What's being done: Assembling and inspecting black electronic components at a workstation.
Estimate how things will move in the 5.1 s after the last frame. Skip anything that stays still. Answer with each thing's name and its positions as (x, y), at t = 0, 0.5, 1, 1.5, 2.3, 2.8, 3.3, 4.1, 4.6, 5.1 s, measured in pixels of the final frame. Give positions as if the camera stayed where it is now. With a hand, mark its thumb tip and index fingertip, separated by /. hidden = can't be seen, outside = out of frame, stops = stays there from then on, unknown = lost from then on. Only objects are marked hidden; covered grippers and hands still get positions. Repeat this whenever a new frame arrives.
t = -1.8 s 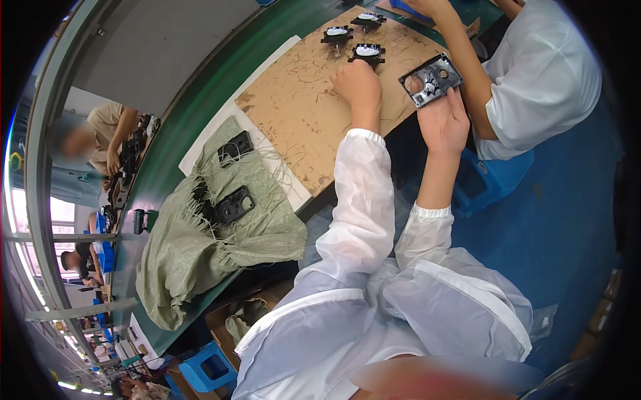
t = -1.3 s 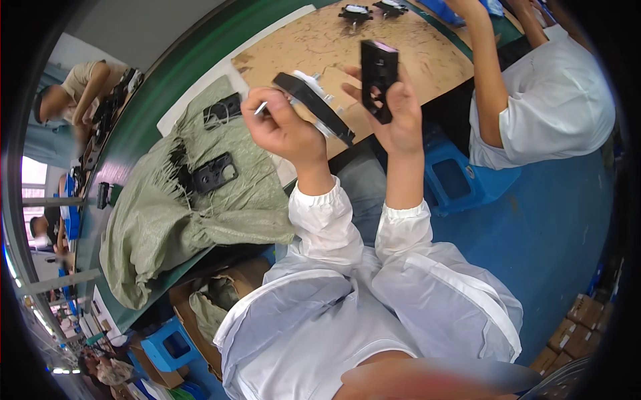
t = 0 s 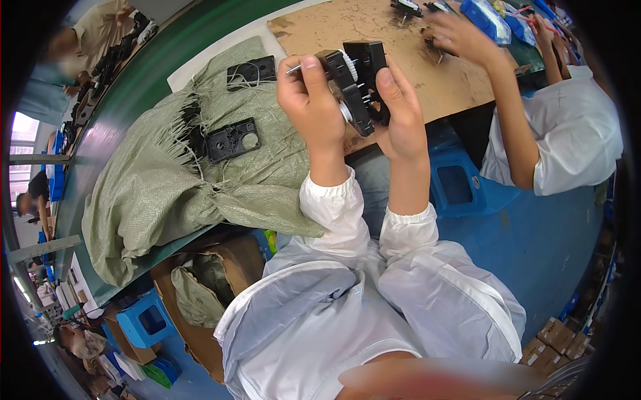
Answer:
black plastic gearbox cover: (369, 76) (366, 80) (365, 78) (367, 77) (364, 84) (328, 85) (305, 10) outside (401, 57) (385, 3)
black base with white gears: (348, 91) (350, 87) (341, 89) (347, 89) (350, 91) (318, 89) (295, 10) outside (415, 58) (403, 4)
left hand: (305, 55)/(317, 63) (319, 57)/(327, 66) (302, 57)/(316, 65) (311, 58)/(323, 62) (320, 57)/(329, 64) (280, 71)/(296, 73) (269, 74)/(284, 54) (320, 71)/(285, 57) (377, 93)/(366, 76) (355, 129)/(356, 135)
right hand: (383, 69)/(361, 49) (386, 62)/(351, 57) (380, 64)/(353, 54) (382, 64)/(354, 54) (376, 67)/(349, 59) (332, 81)/(334, 49) (301, 24)/(308, 9) outside (432, 32)/(373, 25) outside

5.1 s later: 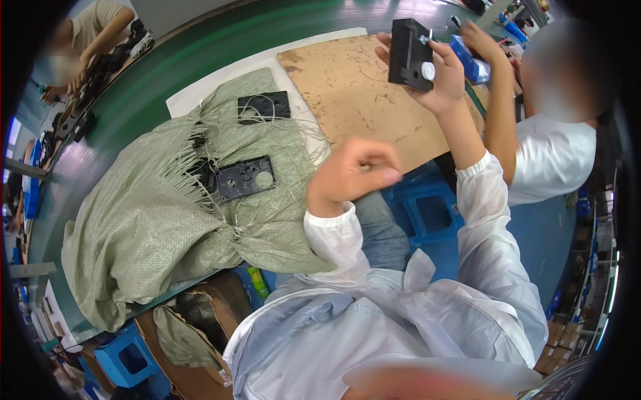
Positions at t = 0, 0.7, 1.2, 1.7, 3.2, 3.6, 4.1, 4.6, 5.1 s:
black plastic gearbox cover: (403, 53) (286, 89) (302, 98) (338, 93) (271, 13) (268, 24) (245, 43) stops
black base with white gears: (419, 56) (301, 86) (304, 103) (331, 87) (270, 12) (267, 22) (244, 39) stops
left hand: (385, 175)/(380, 179) (388, 117)/(363, 106) (385, 127)/(367, 104) (372, 118)/(356, 92) (356, 109)/(353, 100) (359, 109)/(358, 104) (383, 128)/(374, 139) (438, 199)/(426, 198) (424, 198)/(411, 196)
right hand: (434, 42)/(390, 29) (409, 62)/(365, 32) (407, 96)/(384, 47) (406, 96)/(392, 59) (288, 15)/(282, 0) (303, 23)/(290, 10) (352, 61)/(347, 49) (433, 102)/(456, 84) (415, 91)/(441, 81)

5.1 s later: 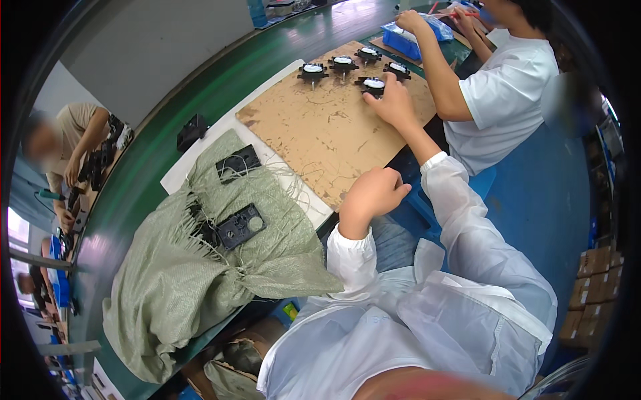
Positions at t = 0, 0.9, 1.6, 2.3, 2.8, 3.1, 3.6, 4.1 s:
black plastic gearbox cover: (240, 226) (240, 226) (246, 239) (376, 155) (350, 150) (341, 140) (322, 137) (306, 142)
black base with white gears: (373, 86) (320, 145) (320, 145) (320, 145) (309, 151) (312, 149) (305, 163) (281, 162)
left hand: (405, 190)/(393, 193) (373, 191)/(363, 184) (239, 243)/(237, 223) (303, 131)/(307, 115) (294, 138)/(298, 148) (304, 138)/(307, 145) (298, 162)/(297, 159) (288, 159)/(270, 150)
right hand: (365, 96)/(385, 75) (347, 114)/(339, 103) (305, 199)/(291, 189) (370, 153)/(359, 149) (348, 146)/(340, 144) (342, 137)/(328, 135) (320, 139)/(306, 131) (304, 143)/(286, 139)

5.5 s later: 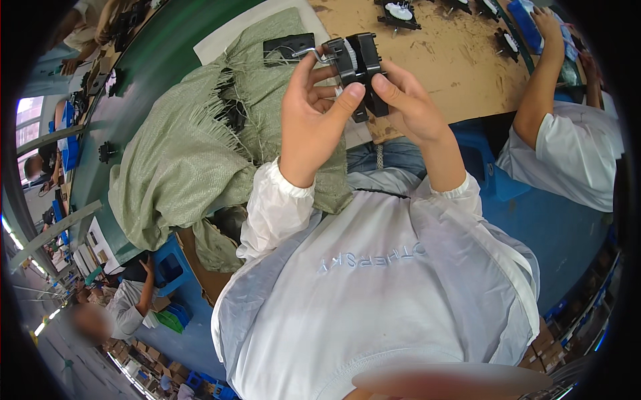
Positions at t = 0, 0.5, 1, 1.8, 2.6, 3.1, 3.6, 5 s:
black plastic gearbox cover: (371, 73) (374, 79) (263, 71) outside (101, 133) stops
black base with white gears: (347, 75) (353, 77) (257, 73) outside (98, 134) stops
black plastic gearbox cover: (288, 49) (288, 49) (288, 49) (391, 52) (467, 68) (424, 47) (393, 25) (372, 33)
black base with white gears: (399, 14) (399, 14) (399, 14) (399, 14) (393, 4) (340, 26) (331, 38) (343, 39)
left hand: (363, 92)/(321, 53) (363, 102)/(327, 51) (282, 82)/(263, 62) outside (384, 12)/(377, 9) outside outside/(307, 3) (294, 5)/(316, 9)
right hand: (377, 79)/(351, 60) (380, 95)/(350, 65) (325, 51)/(316, 18) (395, 74)/(405, 35) (468, 88)/(453, 55) (406, 67)/(425, 27) (423, 46)/(411, 2) (383, 59)/(390, 7)

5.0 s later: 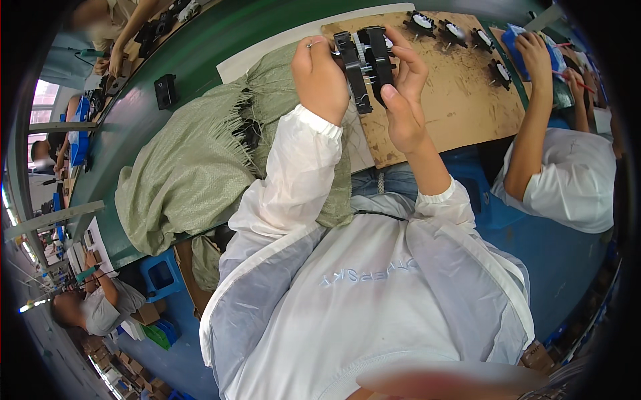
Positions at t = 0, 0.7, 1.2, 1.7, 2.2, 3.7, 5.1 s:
black plastic gearbox cover: (379, 66) (376, 69) (379, 57) (402, 92) (367, 80) (211, 46) (263, 32)
black base with white gears: (353, 71) (357, 74) (359, 58) (395, 82) (358, 69) (209, 44) (263, 28)
green woven sack: (210, 155) (210, 155) (210, 155) (210, 155) (210, 155) (210, 155) (231, 180)
bunch of black plastic covers: hidden hidden hidden hidden hidden (246, 135) (254, 119)
left hand: (314, 37)/(332, 43) (320, 44)/(335, 52) (383, 83)/(361, 50) (390, 114)/(378, 78) (347, 108)/(341, 68) (212, 32)/(195, 18) (199, 182)/(187, 145)
right hand: (386, 89)/(394, 44) (383, 92)/(381, 47) (414, 81)/(407, 28) (430, 60)/(405, 60) (395, 41)/(366, 42) (257, 148)/(234, 109) (256, 134)/(237, 105)

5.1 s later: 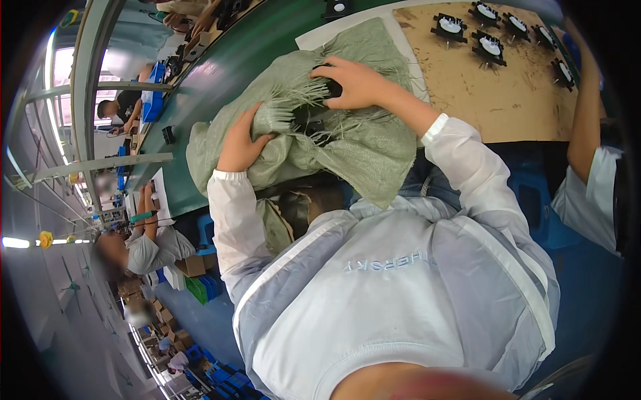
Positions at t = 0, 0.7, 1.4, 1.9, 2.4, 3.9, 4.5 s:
green woven sack: (301, 125) (294, 130) (250, 136) (251, 114) (273, 109) (344, 87) (311, 89)
bunch of black plastic covers: (329, 84) (397, 66) (390, 64) hidden hidden hidden hidden
left hand: (271, 137)/(264, 102) (201, 160)/(188, 165) (110, 59)/(111, 56) (229, 76)/(203, 65) (153, 26)/(146, 5) outside (225, 40)/(223, 30)
right hand: (331, 101)/(314, 73) (406, 83)/(413, 60) (187, 61)/(182, 39) (182, 25)/(178, 18) (199, 51)/(197, 15) (390, 107)/(378, 71) (330, 55)/(343, 22)

